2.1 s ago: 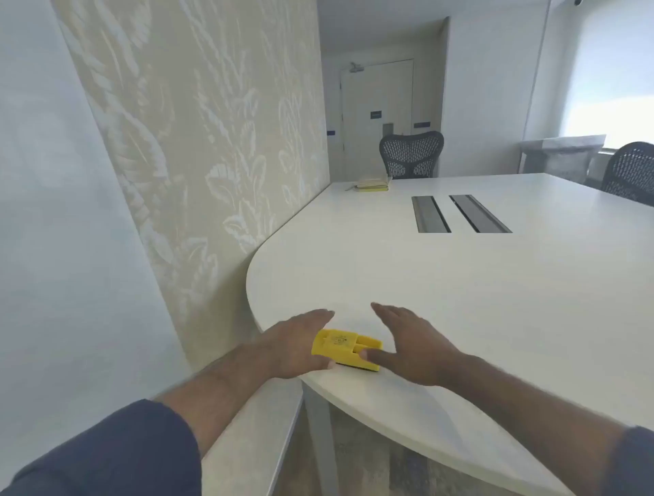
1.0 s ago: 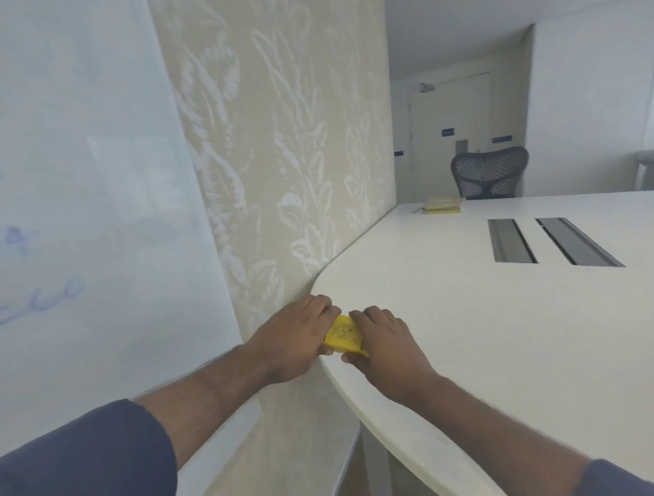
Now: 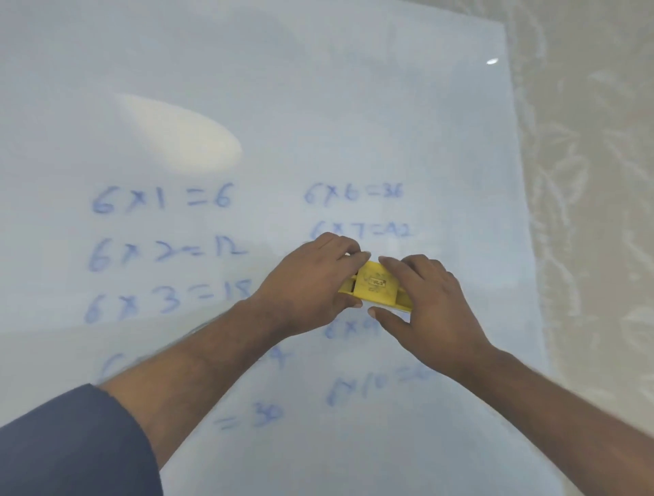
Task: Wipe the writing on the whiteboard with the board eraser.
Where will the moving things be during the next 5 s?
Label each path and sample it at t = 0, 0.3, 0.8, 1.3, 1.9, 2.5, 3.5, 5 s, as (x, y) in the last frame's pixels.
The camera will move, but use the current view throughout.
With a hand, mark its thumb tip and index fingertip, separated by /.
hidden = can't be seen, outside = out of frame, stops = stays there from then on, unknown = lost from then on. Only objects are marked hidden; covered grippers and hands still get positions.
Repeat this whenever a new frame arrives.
yellow board eraser: (376, 283) (256, 242) (146, 215) (121, 156) (120, 165) (140, 171) (184, 227) (193, 249)
left hand: (350, 295)/(355, 248) (238, 262)/(241, 214) (118, 240)/(93, 164) (34, 228)/(9, 177) (37, 234)/(17, 184) (36, 239)/(18, 191) (30, 263)/(12, 216) (33, 299)/(15, 250)
right hand: (363, 305)/(372, 259) (259, 263)/(266, 219) (160, 234)/(164, 190) (134, 173)/(138, 130) (137, 184)/(139, 137) (157, 191)/(162, 146) (201, 243)/(205, 202) (206, 257)/(218, 212)

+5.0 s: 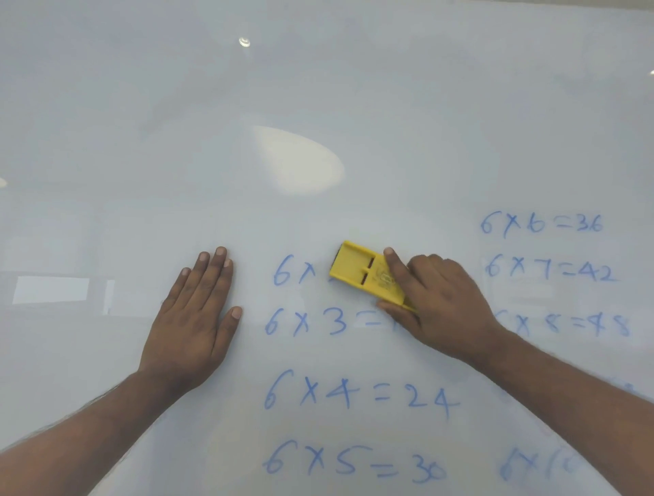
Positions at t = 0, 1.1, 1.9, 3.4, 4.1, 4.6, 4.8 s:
yellow board eraser: (376, 275) (284, 298) (321, 344) (389, 283) (393, 293) (351, 378) (316, 341)
left hand: (233, 306)/(224, 260) (228, 318)/(218, 272) (223, 326)/(214, 280) (215, 388)/(207, 339) (221, 379)/(213, 330) (221, 387)/(215, 340) (220, 390)/(215, 342)
right hand: (386, 284)/(400, 238) (291, 311)/(300, 271) (329, 354)/(326, 310) (393, 306)/(407, 261) (399, 316)/(412, 269) (363, 382)/(361, 335) (318, 371)/(324, 324)

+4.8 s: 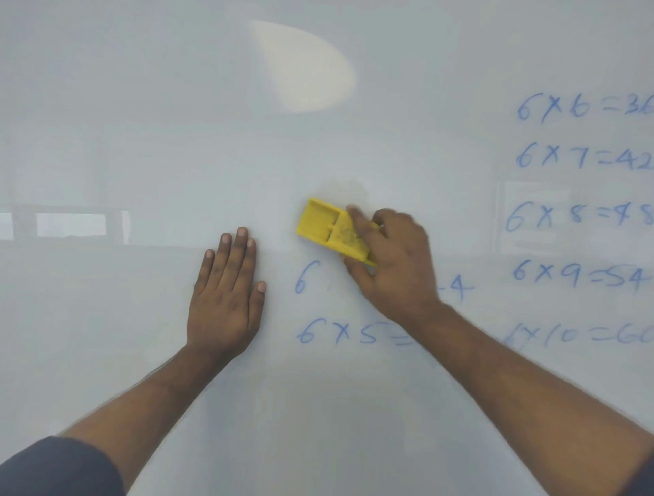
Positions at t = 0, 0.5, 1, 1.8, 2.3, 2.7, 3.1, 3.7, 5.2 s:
yellow board eraser: (341, 232) (361, 229) (352, 338) (379, 264) (413, 320) (418, 286) (446, 290) (446, 359) (527, 66)
left hand: (254, 279)/(245, 238) (251, 289)/(243, 248) (249, 298)/(240, 257) (246, 304)/(237, 263) (260, 308)/(255, 263) (307, 266)/(297, 219) (350, 227)/(338, 182) (387, 192)/(368, 145) (461, 135)/(445, 85)
right hand: (343, 259)/(349, 216) (369, 248)/(378, 205) (366, 331)/(354, 295) (385, 277)/(392, 237) (423, 330)/(422, 288) (427, 301)/(434, 260) (458, 300)/(455, 259) (464, 359)/(443, 330) (506, 88)/(520, 46)

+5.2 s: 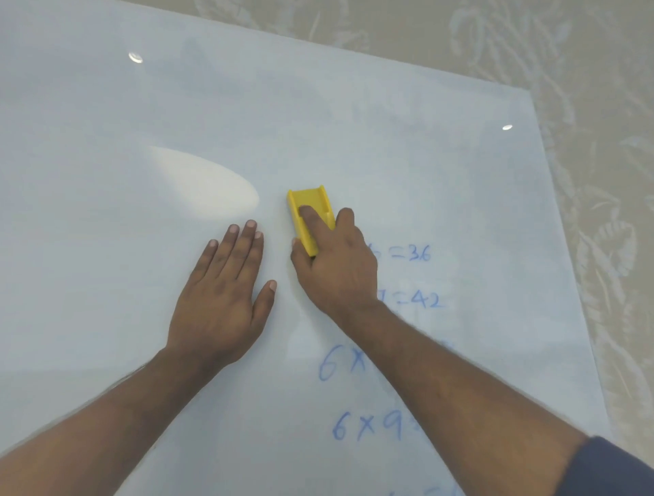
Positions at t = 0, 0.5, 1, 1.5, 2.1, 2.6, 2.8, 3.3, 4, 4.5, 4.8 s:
yellow board eraser: (314, 223) (383, 218) (426, 247) (383, 280) (374, 276) (378, 264) (331, 330) (374, 303) (382, 326) (413, 340) (328, 395)
left hand: (266, 280)/(250, 233) (265, 280)/(248, 234) (266, 287)/(251, 241) (265, 303)/(254, 256) (265, 307)/(252, 260) (264, 310)/(249, 264) (258, 320)/(246, 273) (252, 335)/(243, 287) (254, 351)/(241, 301) (251, 372)/(239, 321) (255, 388)/(241, 335)
right hand: (298, 241)/(307, 207) (364, 229)/(375, 203) (408, 255)/(420, 229) (370, 298)/(379, 264) (363, 296)/(366, 264) (355, 289)/(365, 259) (326, 351)/(328, 315) (356, 319)/(368, 290) (355, 349)/(366, 316) (399, 356)/(407, 324) (320, 425)/(323, 382)

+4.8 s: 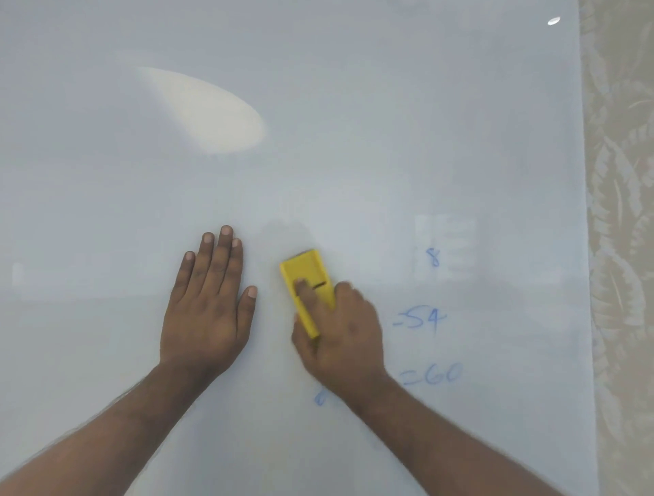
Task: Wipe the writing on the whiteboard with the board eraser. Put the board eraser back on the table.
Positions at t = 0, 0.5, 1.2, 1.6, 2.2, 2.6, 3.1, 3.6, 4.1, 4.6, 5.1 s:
yellow board eraser: (311, 292) (460, 255) (395, 284) (452, 291) (416, 344) (433, 355) (360, 382) (346, 360) (285, 468) (391, 467) outside
left hand: (244, 287)/(228, 240) (243, 308)/(229, 260) (245, 321)/(231, 274) (244, 327)/(230, 280) (237, 340)/(226, 294) (239, 347)/(223, 302) (235, 357)/(223, 310) (235, 360)/(224, 313) (245, 387)/(234, 333) outside/(388, 434) outside
right hand: (304, 317)/(306, 282) (441, 268)/(458, 239) (377, 302)/(387, 272) (427, 305)/(439, 278) (411, 361)/(419, 328) (397, 363)/(415, 335) (357, 404)/(353, 369) (322, 382)/(329, 349) (296, 494)/(271, 462) outside/(388, 446) outside

